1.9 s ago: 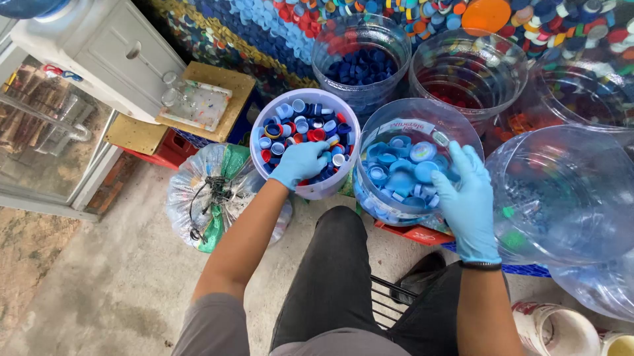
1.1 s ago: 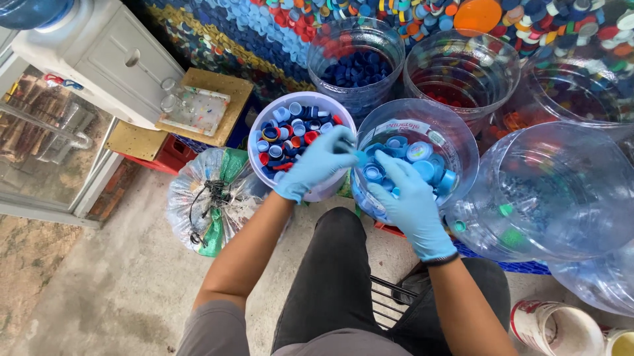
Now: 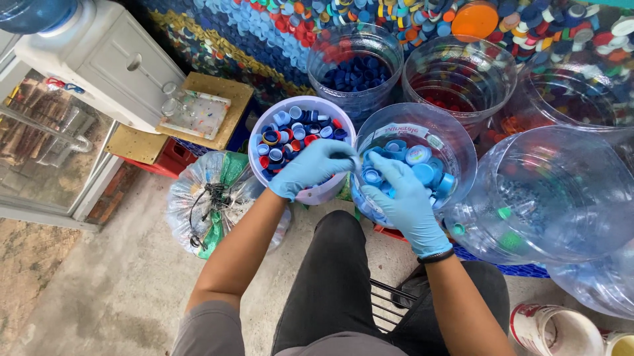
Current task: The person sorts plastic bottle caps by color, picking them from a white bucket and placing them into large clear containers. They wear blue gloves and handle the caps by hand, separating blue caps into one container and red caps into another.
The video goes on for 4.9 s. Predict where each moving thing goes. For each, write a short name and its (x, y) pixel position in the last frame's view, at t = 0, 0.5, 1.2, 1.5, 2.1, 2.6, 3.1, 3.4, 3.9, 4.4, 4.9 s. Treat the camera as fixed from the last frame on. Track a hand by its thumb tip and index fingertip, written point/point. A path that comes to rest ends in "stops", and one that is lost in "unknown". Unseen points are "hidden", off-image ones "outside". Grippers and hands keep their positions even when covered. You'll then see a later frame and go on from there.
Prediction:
white bottle cap: hidden (336, 165) (370, 163) (409, 168) outside hidden hidden hidden hidden hidden hidden
left hand: (360, 167)/(365, 158) (336, 162)/(336, 156) (370, 165)/(374, 140) (407, 168)/(403, 148) (331, 146)/(326, 142) (302, 181)/(302, 172) (282, 166)/(297, 159) (300, 183)/(298, 177) (304, 174)/(308, 170) (335, 159)/(332, 150) (318, 139)/(319, 139)
right hand: (363, 185)/(370, 151) (420, 177)/(428, 149) (371, 178)/(376, 148) (394, 176)/(403, 149) outside outside (583, 155)/(595, 125) (478, 189)/(484, 158) (372, 218)/(371, 194) (315, 168)/(332, 129) (310, 162)/(315, 137)

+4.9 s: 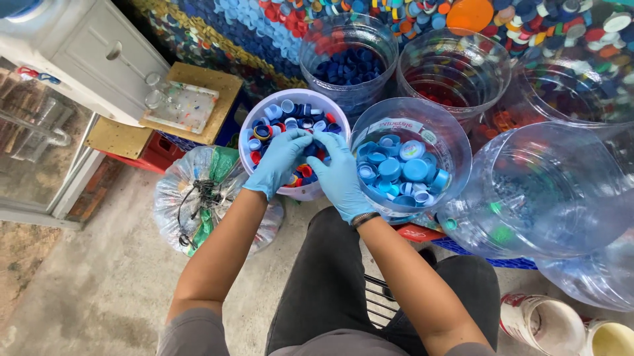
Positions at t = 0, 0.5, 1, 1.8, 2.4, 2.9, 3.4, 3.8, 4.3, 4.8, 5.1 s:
dark blue bottle cap: hidden (299, 149) (308, 132) hidden hidden hidden hidden hidden hidden hidden hidden
red bottle cap: hidden hidden hidden (312, 154) (382, 86) hidden hidden hidden hidden hidden hidden
red bottle cap: hidden hidden hidden hidden hidden hidden hidden hidden (301, 125) (348, 100) (446, 74)
left hand: (314, 134)/(315, 133) (296, 140)/(294, 131) (309, 151)/(301, 118) (312, 150)/(309, 134) (384, 79)/(376, 61) (459, 39)/(462, 30) (310, 121)/(309, 118) (300, 141)/(304, 135) (300, 130)/(296, 126) (347, 102)/(346, 101) (450, 71)/(437, 81)
right hand: (306, 158)/(312, 132) (291, 157)/(292, 137) (301, 137)/(306, 123) (354, 64)/(374, 43) (401, 120)/(405, 97) (426, 181)/(429, 162) (414, 182)/(419, 160) (413, 186)/(417, 164) (412, 188)/(416, 168) stops

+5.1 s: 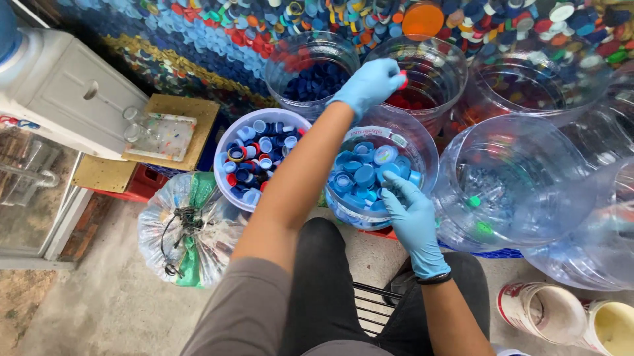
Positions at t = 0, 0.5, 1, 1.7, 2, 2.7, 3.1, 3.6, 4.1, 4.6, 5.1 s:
red bottle cap: hidden hidden hidden hidden (301, 154) (384, 102) hidden hidden hidden hidden hidden
red bottle cap: hidden hidden hidden hidden hidden hidden hidden hidden (273, 155) (326, 161) (413, 76)
left hand: (405, 76)/(395, 86) (312, 117)/(311, 118) (302, 165)/(301, 161) (273, 158)/(276, 150) (300, 157)/(296, 146) (281, 136)/(281, 124) (257, 159)/(261, 152) (256, 148)/(255, 146) (275, 159)/(267, 143) (324, 172)/(324, 127) (253, 141)/(253, 130)
right hand: (384, 192)/(386, 173) (383, 193)/(384, 173) (386, 193)/(386, 172) (356, 188)/(358, 162) (326, 181)/(327, 150) (381, 105)/(386, 94) (420, 75)/(450, 56) (390, 108)/(403, 84) (325, 167)/(325, 144) (324, 174)/(313, 149) (402, 84)/(437, 52)

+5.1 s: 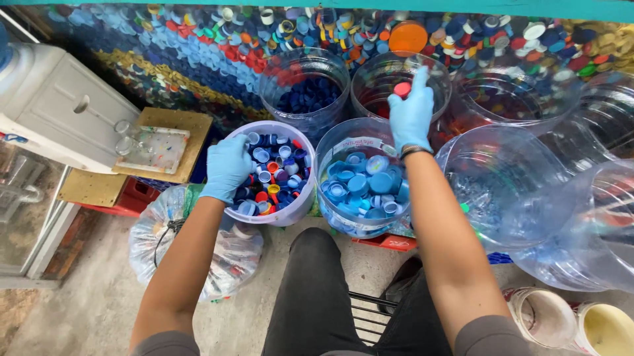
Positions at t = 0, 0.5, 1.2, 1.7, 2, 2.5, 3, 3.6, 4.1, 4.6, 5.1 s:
red bottle cap: hidden hidden (253, 165) (322, 164) (373, 110) hidden hidden hidden hidden hidden hidden
left hand: (248, 153)/(248, 142) (248, 169)/(251, 160) (252, 165)/(253, 158) (321, 169)/(319, 139) (291, 170)/(293, 165) (271, 203)/(260, 206) (270, 193)/(269, 180) (274, 192)/(274, 185) (274, 195)/(274, 193) (279, 183)/(275, 183) (275, 158)/(274, 174)
right hand: (392, 97)/(423, 67) (377, 123)/(389, 97) (346, 176)/(349, 155) (319, 174)/(322, 148) (366, 116)/(376, 102) (402, 94)/(424, 73) (361, 156)/(370, 133) (348, 172)/(355, 149) (346, 174)/(354, 150) (343, 176)/(349, 153) (297, 186)/(295, 163)

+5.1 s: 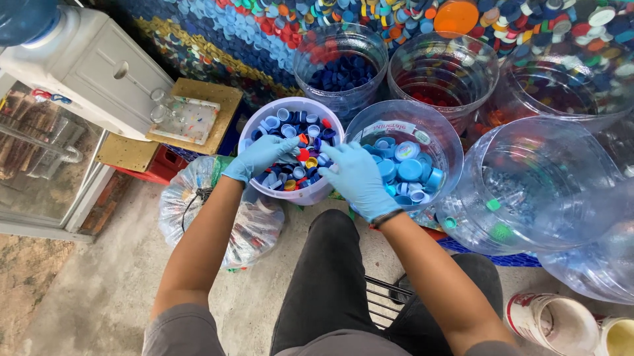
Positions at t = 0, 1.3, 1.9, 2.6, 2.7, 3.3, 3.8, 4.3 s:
red bottle cap: (303, 154) (313, 144) (390, 94) hidden hidden hidden hidden hidden
orange bottle cap: hidden hidden (305, 150) (315, 150) (325, 143) (453, 116) hidden hidden
left hand: (304, 137)/(302, 153) (307, 141)/(308, 134) (307, 148)/(304, 137) (318, 155)/(315, 137) (328, 149)/(323, 130) (358, 133)/(363, 124) (300, 182)/(296, 178) (301, 139)/(299, 139)
right hand: (324, 167)/(324, 144) (313, 152)/(310, 130) (386, 99)/(390, 85) (389, 89)/(389, 68) (352, 126)/(345, 98) (440, 127)/(451, 101) (572, 79)/(597, 65) (485, 101)/(492, 79)

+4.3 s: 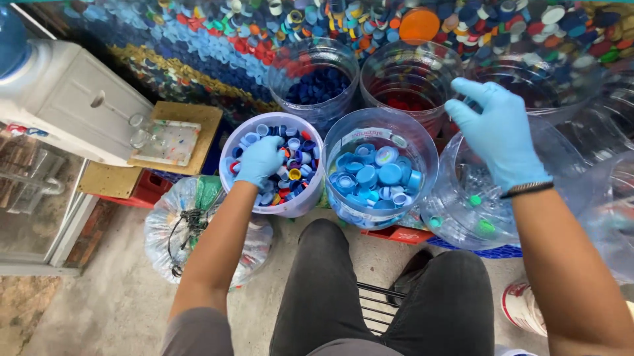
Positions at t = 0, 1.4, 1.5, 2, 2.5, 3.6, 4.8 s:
orange bottle cap: (284, 152) (273, 159) (270, 157) (337, 189) (488, 100) hidden hidden
left hand: (281, 152)/(280, 152) (281, 160)/(277, 160) (280, 157)/(275, 157) (336, 181)/(334, 181) (286, 175)/(281, 170) (353, 185)/(354, 182) (280, 191)/(275, 184)
right hand: (450, 103)/(454, 81) (372, 212)/(373, 189) (369, 215)/(370, 193) (328, 196)/(332, 172) (487, 106)/(490, 87) (344, 202)/(350, 167) (381, 211)/(382, 187)

